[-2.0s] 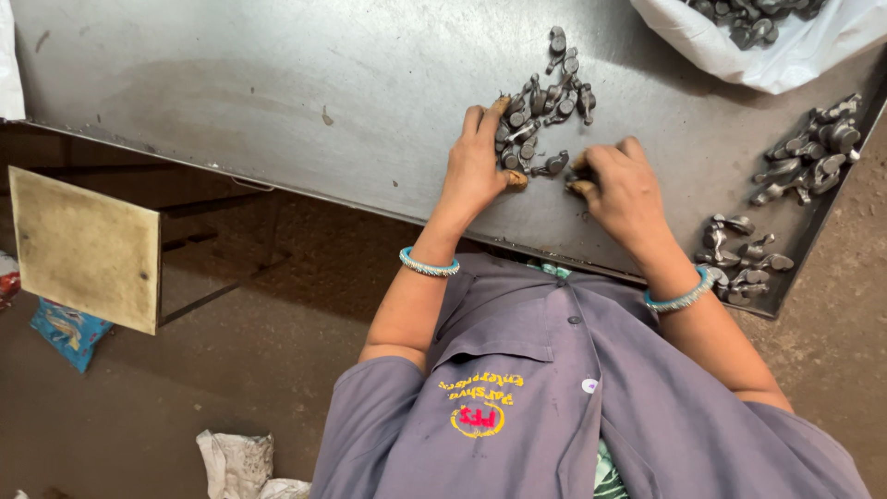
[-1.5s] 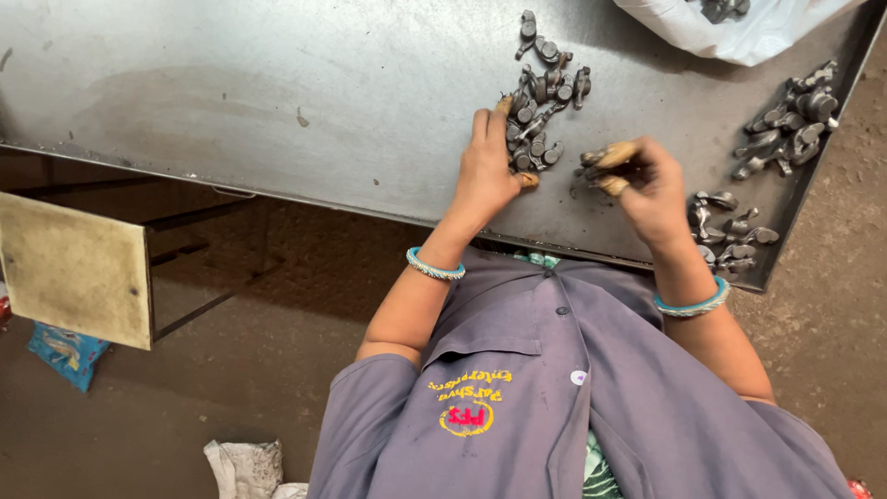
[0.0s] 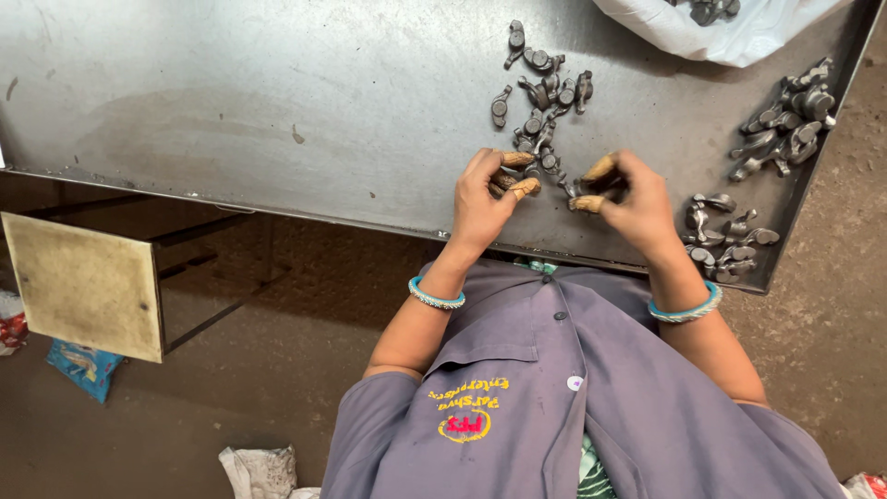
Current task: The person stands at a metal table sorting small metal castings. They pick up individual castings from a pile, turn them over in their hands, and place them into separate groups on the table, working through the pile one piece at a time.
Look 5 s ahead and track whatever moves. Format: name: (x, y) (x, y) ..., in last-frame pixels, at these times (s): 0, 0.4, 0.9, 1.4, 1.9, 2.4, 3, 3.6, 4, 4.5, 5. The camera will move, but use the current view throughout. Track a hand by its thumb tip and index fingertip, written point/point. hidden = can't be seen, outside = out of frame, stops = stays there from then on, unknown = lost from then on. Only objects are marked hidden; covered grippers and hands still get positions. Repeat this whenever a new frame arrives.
small dark metal casting: (572, 189) (597, 185) (639, 109) hidden hidden hidden hidden hidden hidden hidden hidden
small dark metal casting: hidden hidden hidden hidden (529, 177) (569, 177) (578, 180) (636, 113) hidden hidden hidden
small dark metal casting: (552, 166) (552, 166) (552, 166) (552, 166) (552, 166) (552, 166) (552, 166) (552, 166) (555, 166) (597, 171) (655, 66)
left hand: (527, 183)/(523, 159) (525, 180)/(522, 154) (534, 156)/(539, 141) (513, 155)/(519, 130) (536, 171)/(531, 156) (547, 194)/(539, 178) (547, 174)/(552, 166) (519, 165)/(513, 150) (518, 172)/(506, 144) (522, 170)/(511, 141) (502, 156)/(490, 105)
right hand: (581, 199)/(592, 179) (616, 181)/(597, 169) (662, 101)/(643, 86) (641, 173)/(649, 157) (648, 205)/(652, 185) (592, 185)/(592, 156) (599, 185)/(591, 165) (623, 141)/(643, 118) (554, 177)/(569, 154) (616, 162)/(600, 152) (622, 111)/(632, 76)

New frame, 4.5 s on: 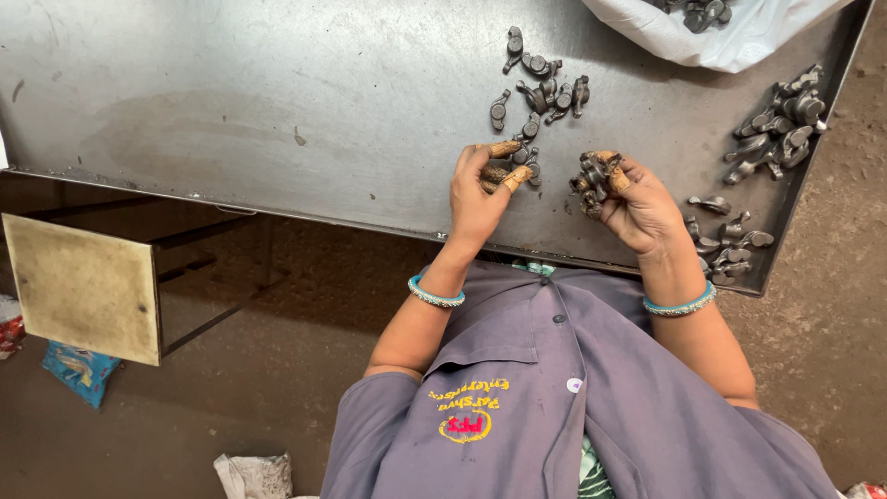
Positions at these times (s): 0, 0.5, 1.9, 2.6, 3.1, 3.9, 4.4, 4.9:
small dark metal casting: (595, 175) (651, 71) hidden hidden hidden hidden hidden hidden
small dark metal casting: (534, 173) (534, 173) (627, 90) hidden hidden hidden hidden hidden
small dark metal casting: hidden hidden (538, 157) (572, 156) (633, 94) hidden hidden hidden
small dark metal casting: hidden hidden (544, 186) (544, 186) (544, 186) (592, 175) (613, 137) hidden
small dark metal casting: hidden hidden (527, 146) (527, 146) (527, 146) (527, 146) (528, 148) (544, 163)
left hand: (521, 173)/(510, 146) (501, 160)/(489, 110) (513, 176)/(505, 133) (502, 165)/(492, 132) (508, 169)/(500, 133) (504, 170)/(505, 137) (510, 172)/(514, 139) (536, 177)/(537, 152)
right hand: (613, 167)/(597, 157) (618, 116)/(628, 81) (616, 129)/(620, 101) (577, 166)/(588, 135) (625, 128)/(637, 92) (607, 175)/(600, 156) (624, 139)/(627, 116) (574, 134)/(571, 102)

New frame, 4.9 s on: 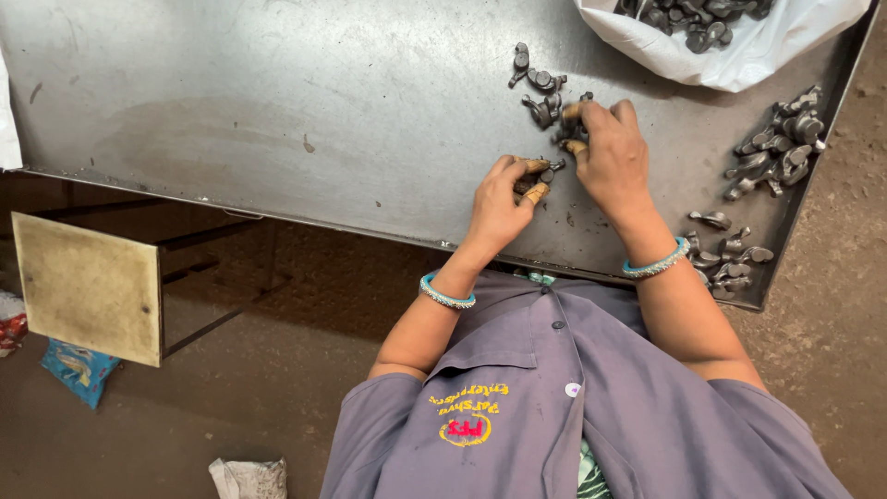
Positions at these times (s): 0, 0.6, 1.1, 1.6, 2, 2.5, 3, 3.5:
small dark metal casting: (570, 129) (577, 177) (594, 191) (731, 166) (764, 141) hidden hidden hidden
small dark metal casting: (585, 104) (585, 104) (585, 104) (585, 104) (585, 104) (585, 117) (584, 184) (583, 200)
left hand: (539, 188)/(540, 164) (536, 185)/(534, 163) (532, 201)/(533, 178) (534, 223)/(530, 203) (548, 217)/(546, 199) (551, 217)/(550, 196) (574, 205)/(560, 182) (563, 186)/(563, 185)
right hand: (577, 147)/(575, 116) (588, 189)/(595, 159) (591, 204)/(626, 176) (713, 169)/(749, 162) (736, 147)/(756, 135) (585, 124)/(594, 98) (607, 187)/(617, 164) (608, 187)/(592, 185)

